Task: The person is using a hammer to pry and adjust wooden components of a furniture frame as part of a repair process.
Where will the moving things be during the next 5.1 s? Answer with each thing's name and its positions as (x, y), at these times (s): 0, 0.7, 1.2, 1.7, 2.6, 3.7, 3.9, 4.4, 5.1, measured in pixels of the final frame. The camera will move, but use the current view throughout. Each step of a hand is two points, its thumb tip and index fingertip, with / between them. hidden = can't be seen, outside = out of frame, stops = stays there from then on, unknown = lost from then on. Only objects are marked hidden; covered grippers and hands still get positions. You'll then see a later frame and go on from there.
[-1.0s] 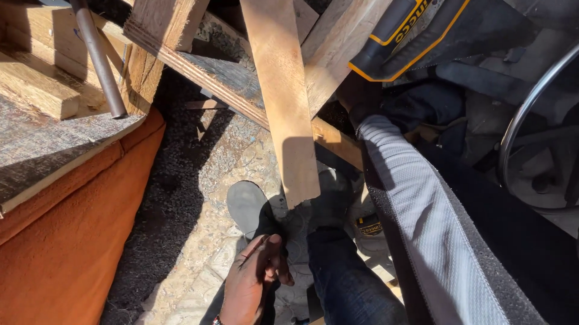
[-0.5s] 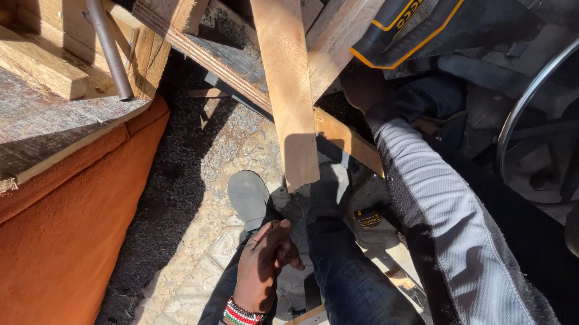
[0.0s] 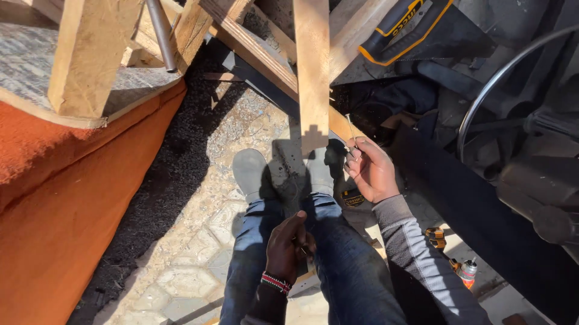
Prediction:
single long screw: (351, 129) outside outside outside outside hidden hidden hidden hidden
small bunch of screws: (301, 248) hidden hidden hidden hidden hidden hidden hidden outside
left hand: (307, 213)/(305, 239) outside/(307, 319) outside outside outside outside outside outside outside
right hand: (362, 141)/(355, 146) outside outside outside outside outside outside outside outside

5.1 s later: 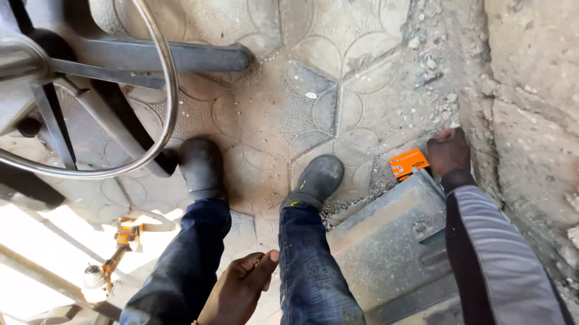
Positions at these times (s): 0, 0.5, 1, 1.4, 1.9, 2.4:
orange and black screw box: (409, 164) (426, 124) (328, 111) (298, 163) hidden hidden
small bunch of screws: (257, 263) (253, 260) (253, 239) (245, 265) hidden hidden
left hand: (276, 251)/(258, 288) (275, 244)/(260, 281) (272, 223)/(262, 258) (261, 251)/(276, 271) unknown
right hand: (427, 144)/(435, 142) (420, 126)/(443, 113) (320, 127)/(356, 94) (308, 180)/(335, 138) unknown

